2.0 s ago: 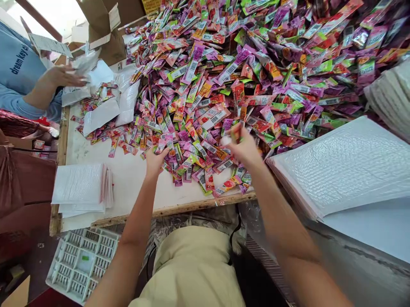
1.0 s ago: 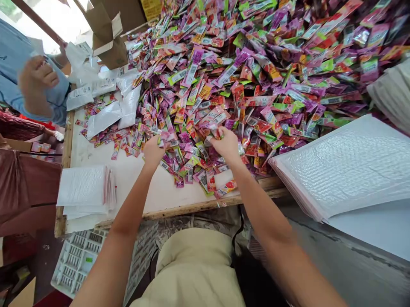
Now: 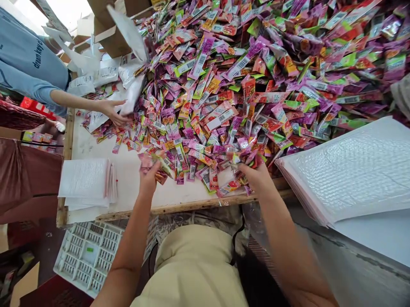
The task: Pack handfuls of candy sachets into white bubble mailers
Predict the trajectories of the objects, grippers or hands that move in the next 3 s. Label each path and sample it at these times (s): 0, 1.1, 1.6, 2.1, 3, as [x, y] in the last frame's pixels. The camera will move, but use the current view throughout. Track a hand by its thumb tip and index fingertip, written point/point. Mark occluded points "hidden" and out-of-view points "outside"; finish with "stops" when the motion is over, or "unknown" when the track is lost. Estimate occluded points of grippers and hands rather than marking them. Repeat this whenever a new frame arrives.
handful of colorful candy sachets: [247, 161] [219, 172] [233, 154] [227, 174] [224, 182]
handful of pink and green candy sachets: [151, 163] [166, 173] [156, 158] [167, 172] [167, 175]
left hand: [162, 162]/[161, 164] [179, 171]/[174, 169] [169, 159]/[164, 159] [179, 176]/[171, 176] [175, 171]/[174, 169]
right hand: [233, 163]/[235, 156] [216, 173]/[222, 175] [218, 159]/[225, 153] [213, 179]/[222, 180] [214, 190]/[218, 188]

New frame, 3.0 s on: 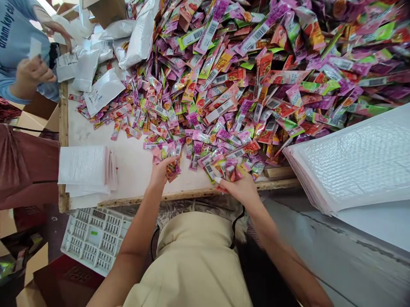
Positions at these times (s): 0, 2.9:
handful of colorful candy sachets: [227, 171] [205, 175]
handful of pink and green candy sachets: [168, 164] [196, 171]
left hand: [176, 160]/[175, 158] [218, 200]/[205, 158]
right hand: [216, 179]/[221, 177] [199, 182]/[198, 170]

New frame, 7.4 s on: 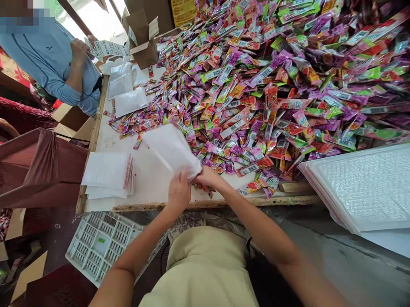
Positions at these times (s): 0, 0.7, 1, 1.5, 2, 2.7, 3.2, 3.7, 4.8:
small white bubble mailer: [172, 150] [182, 159] [185, 163] [182, 161] [179, 158] [177, 174] [191, 180] [191, 178] [198, 183]
handful of colorful candy sachets: [197, 179] [197, 190] [194, 189] [193, 187] [195, 185] hidden hidden hidden hidden
left hand: [187, 183]/[186, 168] [199, 201]/[193, 180] [199, 189]/[190, 180] [201, 190]/[193, 180] [190, 177]/[191, 176] [205, 210]/[203, 209] [211, 219]/[207, 224] [202, 224]/[204, 220] [193, 205]/[190, 208]
right hand: [192, 180]/[197, 180] [193, 200]/[195, 193] [194, 206]/[190, 192] [198, 202]/[197, 185] [199, 191]/[197, 177] [196, 190]/[192, 187] unknown

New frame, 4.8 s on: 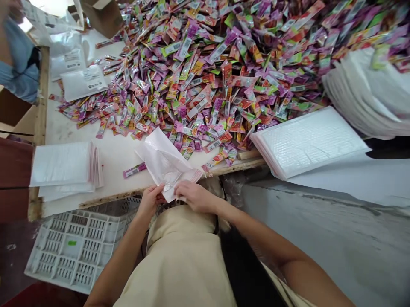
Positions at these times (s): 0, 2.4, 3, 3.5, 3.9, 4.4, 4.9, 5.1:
small white bubble mailer: [168, 163] [98, 94] [113, 61] stops
handful of red and purple candy sachets: hidden hidden hidden [201, 122] [214, 112] [204, 136] [245, 87] [235, 106]
handful of purple candy sachets: hidden hidden [145, 163] [181, 114] [129, 111] [151, 127] [198, 93] [195, 103]
left hand: [166, 185]/[164, 189] [91, 106]/[98, 111] [147, 167]/[143, 168] [186, 117]/[180, 119] [139, 105]/[137, 111] [160, 124]/[156, 130] [199, 103]/[194, 100] [197, 106]/[193, 106]
right hand: [184, 196]/[181, 199] [182, 149]/[179, 145] [194, 142]/[188, 138] [197, 123]/[201, 122] [208, 116]/[216, 112] [205, 121]/[206, 127] [239, 102]/[245, 94] [230, 114]/[236, 108]

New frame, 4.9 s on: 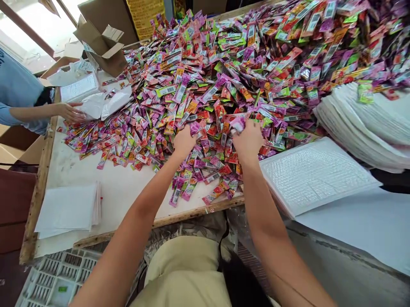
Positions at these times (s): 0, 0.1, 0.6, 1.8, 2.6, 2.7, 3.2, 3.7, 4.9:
handful of red and purple candy sachets: [238, 125] [231, 139] [234, 140] [231, 130] [243, 147] [226, 151] [211, 152] [202, 157] hidden
handful of purple candy sachets: [194, 130] [192, 137] [173, 131] hidden [173, 148] [170, 145] [171, 136] [190, 155] [178, 113]
left hand: [195, 138]/[191, 136] [194, 140]/[191, 140] [186, 136]/[177, 130] unknown
right hand: [234, 138]/[240, 130] [227, 147]/[232, 141] [220, 147]/[226, 137] [231, 136]/[230, 130] [228, 150]/[229, 146] [220, 154]/[219, 148] [216, 159]/[210, 149] [208, 158]/[201, 154] unknown

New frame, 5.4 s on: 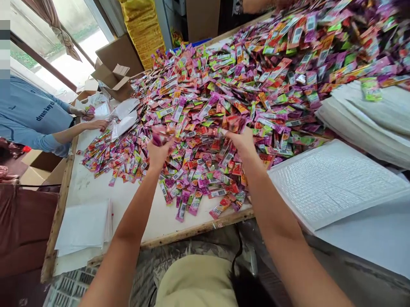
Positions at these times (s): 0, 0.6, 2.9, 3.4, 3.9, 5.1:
handful of red and purple candy sachets: [233, 125] [204, 112] [177, 161] [182, 164] [199, 172] [185, 205]
handful of purple candy sachets: [159, 136] [152, 133] [144, 142] [139, 135] hidden [172, 206]
left hand: [172, 139]/[167, 141] [164, 141]/[157, 139] [147, 137]/[141, 138] [144, 130]/[140, 132] unknown
right hand: [222, 132]/[226, 128] [205, 117]/[205, 113] [183, 166]/[177, 160] [183, 171]/[182, 166] [196, 178]/[197, 173] [176, 220]/[178, 209]

